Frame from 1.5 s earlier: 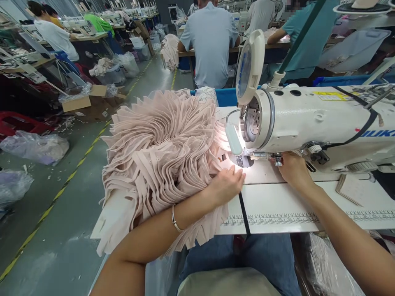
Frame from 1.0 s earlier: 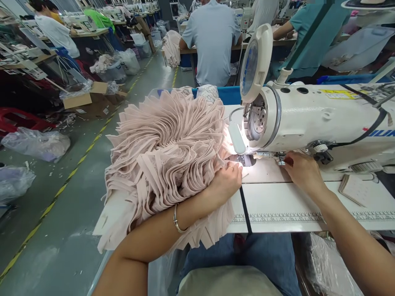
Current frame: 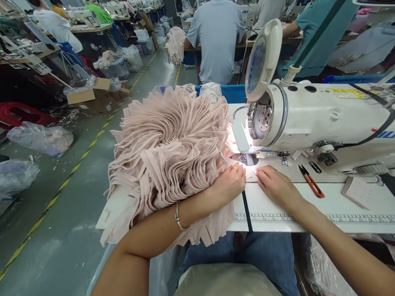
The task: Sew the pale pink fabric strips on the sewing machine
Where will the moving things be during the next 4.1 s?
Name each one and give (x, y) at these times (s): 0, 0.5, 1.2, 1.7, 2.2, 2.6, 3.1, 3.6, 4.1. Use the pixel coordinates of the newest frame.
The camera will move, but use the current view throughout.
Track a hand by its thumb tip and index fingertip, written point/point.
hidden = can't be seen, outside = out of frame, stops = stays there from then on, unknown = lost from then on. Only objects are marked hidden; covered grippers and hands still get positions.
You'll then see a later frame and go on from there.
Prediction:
left hand: (240, 175)/(243, 169) (240, 177)/(244, 172) (242, 180)/(251, 173) (244, 177)/(248, 173) (243, 175)/(243, 178) (248, 175)/(251, 171) (246, 172)/(249, 169) (245, 171)/(248, 168) (245, 172)/(248, 166)
right hand: (262, 175)/(258, 178) (259, 168)/(255, 172) (254, 169)/(253, 170) (252, 176)/(250, 169) (257, 171)/(246, 165) (261, 168)/(246, 161) stops

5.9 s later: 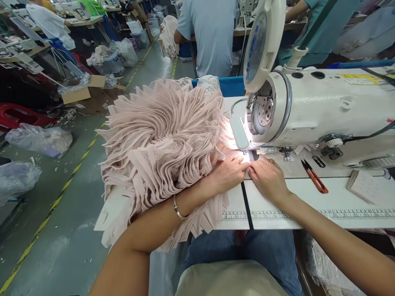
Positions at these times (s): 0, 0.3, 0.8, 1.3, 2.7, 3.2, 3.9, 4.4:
pale pink fabric strip: (245, 165) (247, 164) (245, 165) (245, 163) (230, 148) (229, 143) (227, 142) (226, 140)
left hand: (243, 169)/(237, 175) (238, 167)/(242, 169) (236, 167)/(240, 170) (234, 167)/(241, 166) (234, 162)/(234, 163) (239, 158)/(240, 152) (234, 154)/(235, 159) (232, 153)/(233, 159)
right hand: (251, 165)/(250, 173) (254, 165)/(249, 167) (261, 169)/(246, 168) (261, 168)/(246, 168) (260, 163)/(247, 154) (261, 161)/(251, 163) (260, 162)/(247, 155) (260, 162)/(246, 155)

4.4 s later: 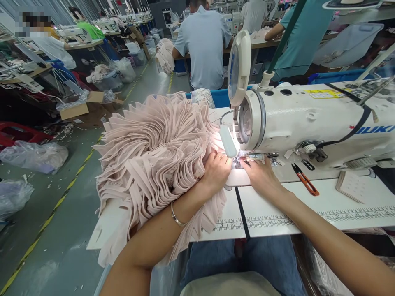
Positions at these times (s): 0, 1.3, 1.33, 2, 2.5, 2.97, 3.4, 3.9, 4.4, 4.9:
pale pink fabric strip: (219, 149) (217, 132) (216, 132) hidden hidden hidden hidden hidden hidden hidden
pale pink fabric strip: hidden hidden hidden (211, 179) (231, 176) (234, 178) (235, 177) (233, 177) stops
left hand: (225, 161)/(227, 167) (225, 146)/(227, 138) (226, 148)/(228, 139) (207, 256)/(205, 243) (208, 175)/(215, 177) (211, 187)/(220, 181) (220, 175)/(222, 179) (221, 177)/(221, 182) (221, 170)/(222, 172) (224, 170)/(222, 173)
right hand: (253, 168)/(240, 162) (243, 165)/(239, 159) (243, 165)/(239, 159) (209, 181)/(210, 171) (235, 187)/(232, 178) (241, 175)/(243, 175) (241, 179)/(239, 183) (241, 178)/(234, 179) stops

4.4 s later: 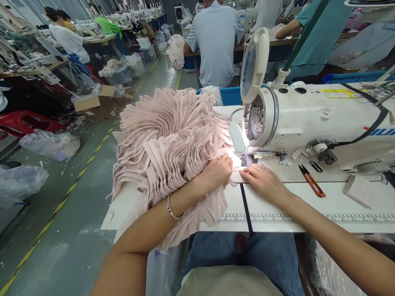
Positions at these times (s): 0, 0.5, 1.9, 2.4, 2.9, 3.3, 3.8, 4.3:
pale pink fabric strip: (236, 173) (236, 174) (244, 172) (248, 175) (248, 173) (248, 171) stops
left hand: (228, 167)/(228, 168) (230, 167)/(228, 169) (238, 177)/(238, 176) (240, 180)/(246, 173) (238, 177)/(240, 173) (238, 175)/(241, 172) (240, 180)/(249, 173) (243, 177)/(247, 174)
right hand: (248, 175)/(241, 177) (248, 176)/(241, 178) (277, 164)/(272, 164) (273, 176)/(260, 174) (257, 170)/(254, 173) (253, 166)/(253, 169) (254, 168)/(252, 171) (252, 176)/(249, 169)

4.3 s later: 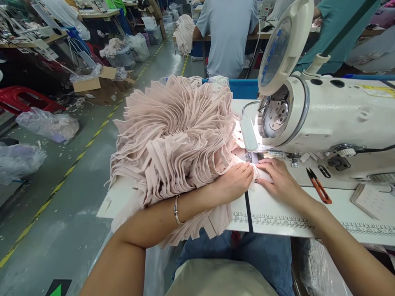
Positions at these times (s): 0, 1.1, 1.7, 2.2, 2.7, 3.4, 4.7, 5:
pale pink fabric strip: (256, 170) (256, 172) (256, 171) (255, 170) (249, 167) stops
left hand: (247, 176)/(251, 173) (251, 174)/(252, 171) (248, 171)/(251, 168) (248, 170)/(250, 167) (239, 164)/(241, 168) (240, 165)/(245, 164) (240, 166)/(244, 168) (235, 166)/(244, 166)
right hand: (256, 175)/(254, 168) (259, 168)/(250, 159) (261, 165)/(249, 158) (261, 165)/(249, 158) (267, 170)/(249, 164) (259, 169)/(250, 164) (264, 171)/(251, 172) (263, 171)/(250, 171)

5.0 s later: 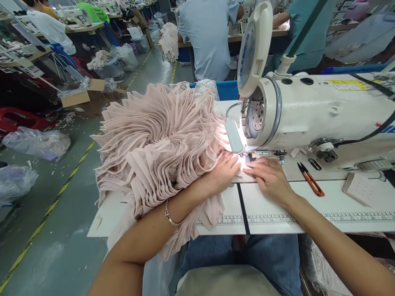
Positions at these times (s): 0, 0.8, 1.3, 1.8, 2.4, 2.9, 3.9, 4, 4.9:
pale pink fabric strip: (241, 167) (240, 165) (238, 162) (226, 152) (225, 145) hidden hidden hidden hidden
pale pink fabric strip: hidden hidden hidden hidden hidden (229, 157) (229, 157) (229, 157) (237, 167)
left hand: (228, 168)/(238, 167) (235, 167)/(232, 173) (232, 168)/(232, 174) (221, 166)/(226, 157) (227, 156)/(232, 153) (230, 166)/(230, 172) (227, 167)/(230, 173) (226, 168)/(229, 173) (233, 176)/(239, 171)
right hand: (256, 170)/(243, 171) (257, 168)/(242, 164) (259, 168)/(243, 161) (257, 161)/(245, 153) (261, 165)/(249, 164) (259, 166)/(245, 157) (260, 166)/(243, 156) (259, 166)/(243, 156) (299, 149)/(294, 150)

